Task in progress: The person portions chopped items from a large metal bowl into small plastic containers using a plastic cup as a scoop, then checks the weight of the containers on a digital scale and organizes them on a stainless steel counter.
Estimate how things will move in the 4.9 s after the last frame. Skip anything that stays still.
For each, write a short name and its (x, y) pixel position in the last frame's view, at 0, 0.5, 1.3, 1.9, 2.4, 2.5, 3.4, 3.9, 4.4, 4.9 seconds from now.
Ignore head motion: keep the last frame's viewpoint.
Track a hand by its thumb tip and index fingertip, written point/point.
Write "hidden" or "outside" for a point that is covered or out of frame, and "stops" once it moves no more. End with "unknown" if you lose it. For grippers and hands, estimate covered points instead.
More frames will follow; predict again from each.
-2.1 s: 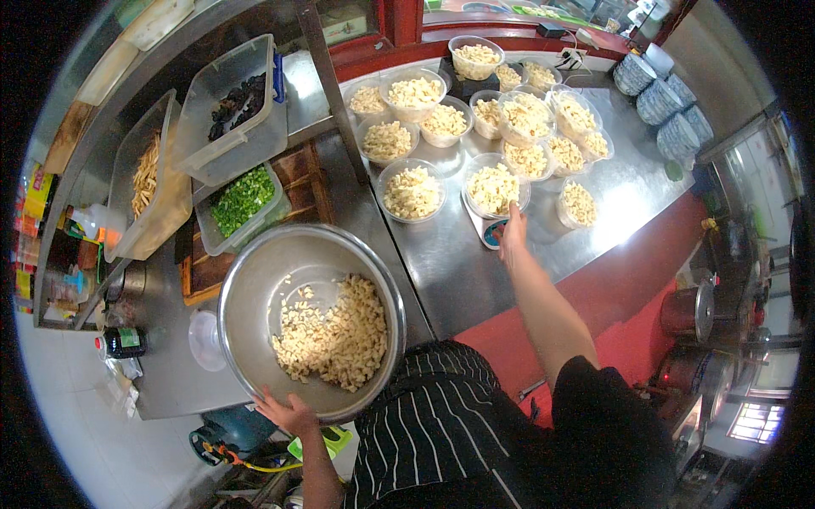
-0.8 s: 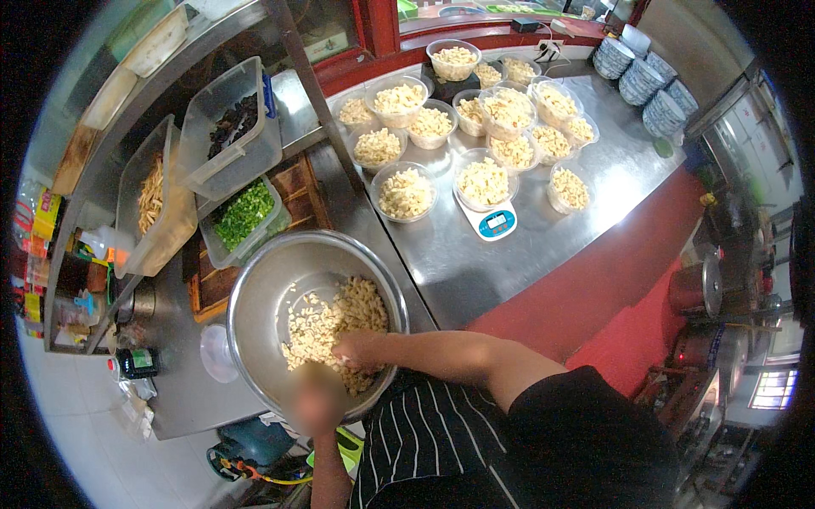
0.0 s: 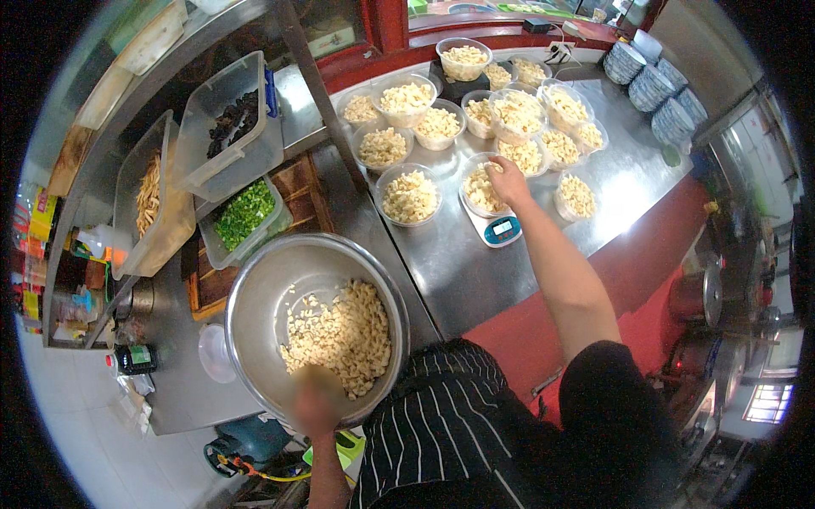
clear plastic container of chopped food: (485, 188) (485, 188) (485, 188) (485, 188) (485, 188) (485, 188) (485, 188) (500, 189) (560, 212) (549, 198)
right hand: (483, 168)/(487, 161) (371, 364)/(355, 352) (462, 202)/(462, 189) (358, 376)/(349, 361) (331, 338)/(330, 332) (347, 292)/(346, 287) (552, 189)/(549, 189) (519, 207)/(516, 203) (569, 230)/(563, 230) (414, 278)/(406, 267)

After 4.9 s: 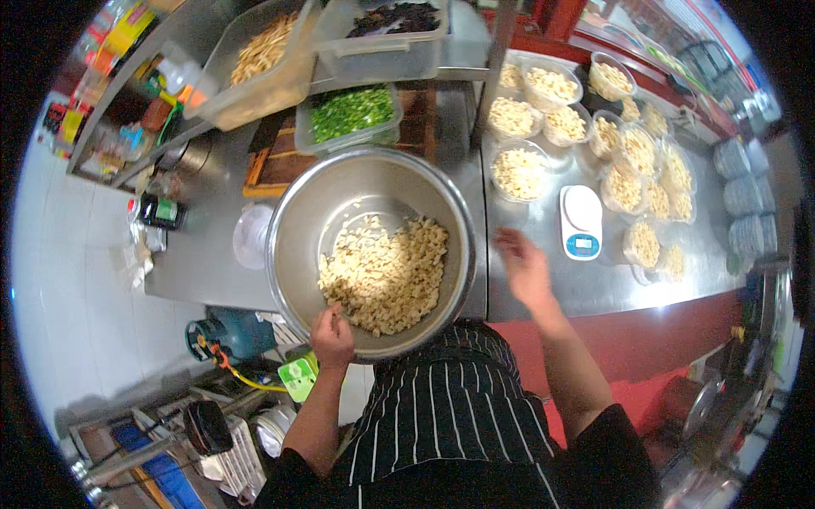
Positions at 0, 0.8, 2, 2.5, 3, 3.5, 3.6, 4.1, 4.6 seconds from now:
clear round plastic container: (253, 235) (253, 235) (261, 243) (263, 249) (236, 265) (384, 257) (393, 244) (405, 261) (399, 253)
left hand: (338, 320)/(334, 305) (283, 298)/(272, 287) (248, 259)/(245, 265) (245, 270)/(244, 273) (217, 272)/(218, 278) (358, 285)/(355, 280) (355, 283)/(346, 279) (380, 281)/(358, 283) (367, 293)/(347, 264)
right hand: (507, 247)/(503, 233) (375, 256)/(378, 228) (371, 309)/(366, 288) (406, 307)/(398, 286) (400, 300)/(402, 282) (413, 266)/(427, 236) (427, 258)/(436, 215) (425, 279)/(422, 234) (428, 264)/(435, 240)

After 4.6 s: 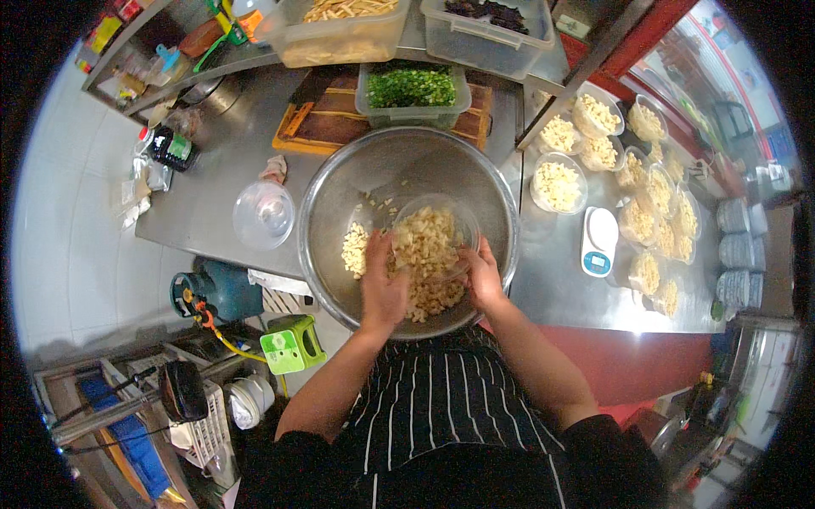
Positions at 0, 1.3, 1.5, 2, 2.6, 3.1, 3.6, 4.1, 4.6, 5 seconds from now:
clear round plastic container: (434, 237) (601, 220) (611, 226) stops
left hand: (400, 271)/(385, 237) (358, 304)/(348, 281) (369, 304)/(367, 289) (376, 301)/(372, 290) (373, 302)/(369, 292) stops
right hand: (460, 252)/(468, 230) (607, 249)/(597, 247) (547, 255)/(553, 244) (409, 307)/(407, 288) (533, 209)/(524, 205) (572, 226)/(576, 213) (409, 312)/(409, 294) (475, 249)/(473, 234) (566, 224)/(571, 210) (409, 306)/(405, 288)

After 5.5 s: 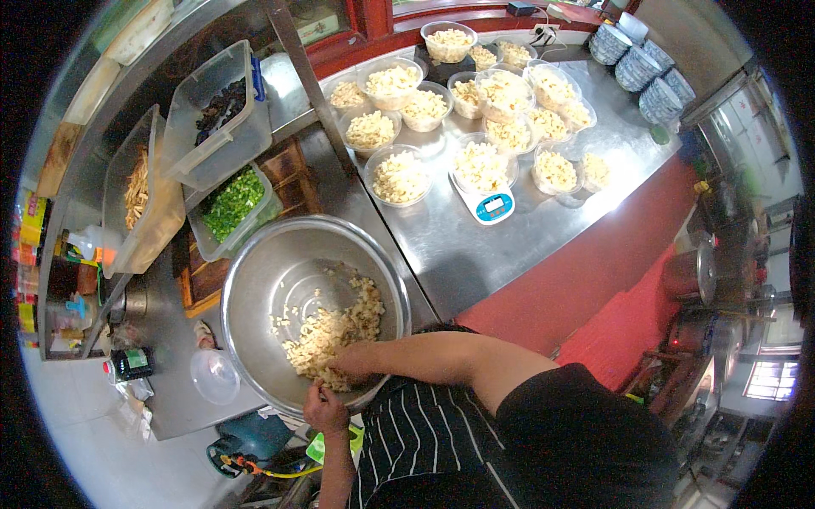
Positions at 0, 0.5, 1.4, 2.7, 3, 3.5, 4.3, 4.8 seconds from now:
clear round plastic container: (481, 167) (481, 167) (481, 167) (458, 149) stops
white and blue digital scale: (490, 200) (490, 200) (490, 200) (490, 200) (490, 200) (459, 241) stops
left hand: (323, 388)/(321, 381) (324, 389)/(322, 382) (324, 390)/(322, 383) (325, 391)/(321, 386) (324, 391)/(319, 384) (327, 387)/(322, 384) (224, 398)/(215, 401) (217, 396)/(214, 398)
right hand: (348, 371)/(336, 362) (369, 264)/(368, 260) (471, 253)/(472, 259) (475, 168)/(473, 162) (483, 173)/(496, 164) (444, 238)/(461, 201) (347, 353)/(346, 331) (296, 352)/(283, 335)

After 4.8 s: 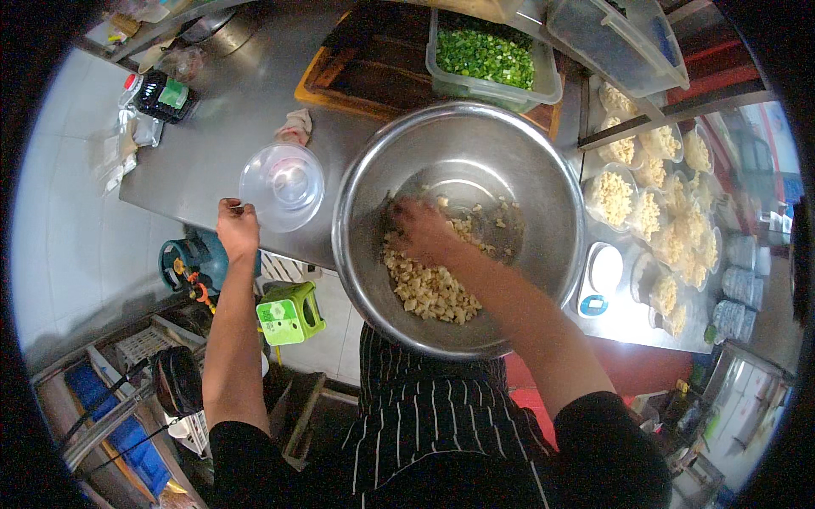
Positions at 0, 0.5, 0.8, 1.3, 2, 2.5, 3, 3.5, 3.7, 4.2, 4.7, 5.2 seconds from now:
clear round plastic container: (281, 186) (302, 194) (304, 192) (304, 195) (306, 179) (273, 163) (488, 241) (509, 250) (489, 271) (495, 250) (491, 210) (477, 183)
left hand: (249, 206)/(242, 205) (271, 208)/(260, 214) (276, 214)/(267, 221) (282, 222)/(282, 231) (273, 209)/(273, 216) (244, 200)/(249, 201) (439, 261)/(435, 258) (429, 250)/(402, 240) (445, 261)/(408, 250) (496, 256)/(483, 229) (347, 285)/(311, 264) (396, 277)/(378, 236)
right hand: (402, 238)/(400, 209) (434, 231)/(433, 200) (433, 289)/(424, 255) (445, 292)/(444, 256) (426, 249)/(437, 217) (462, 293)/(470, 256) (514, 265)/(530, 224) (513, 285)/(525, 234) (485, 293)/(500, 242) (511, 258)/(510, 237) (515, 218)/(498, 217) (496, 219)/(494, 211)

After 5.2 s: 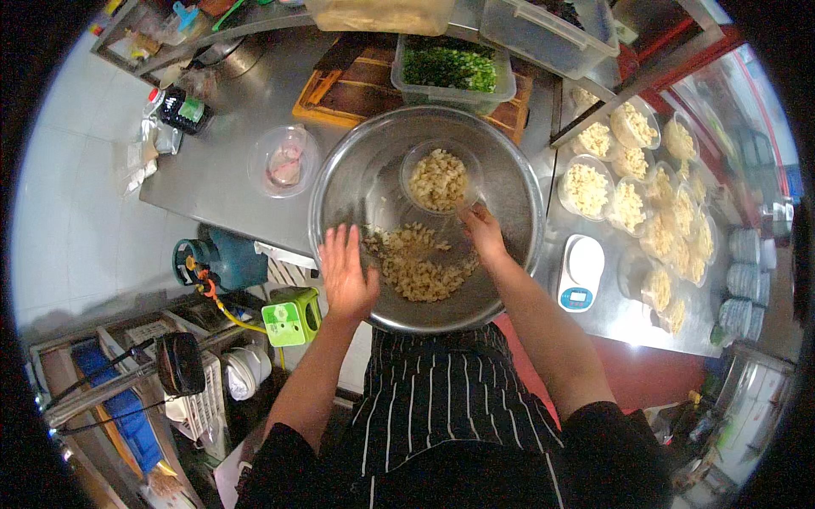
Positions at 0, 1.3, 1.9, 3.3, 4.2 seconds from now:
left hand: (368, 262)/(350, 225) (404, 254)/(403, 250) (398, 175)/(381, 163) (421, 209)/(425, 201) (414, 264)/(421, 269)
right hand: (466, 213)/(467, 207) (407, 269)/(412, 254) (442, 193)/(448, 171) (422, 217)/(427, 209) (446, 279)/(446, 263)

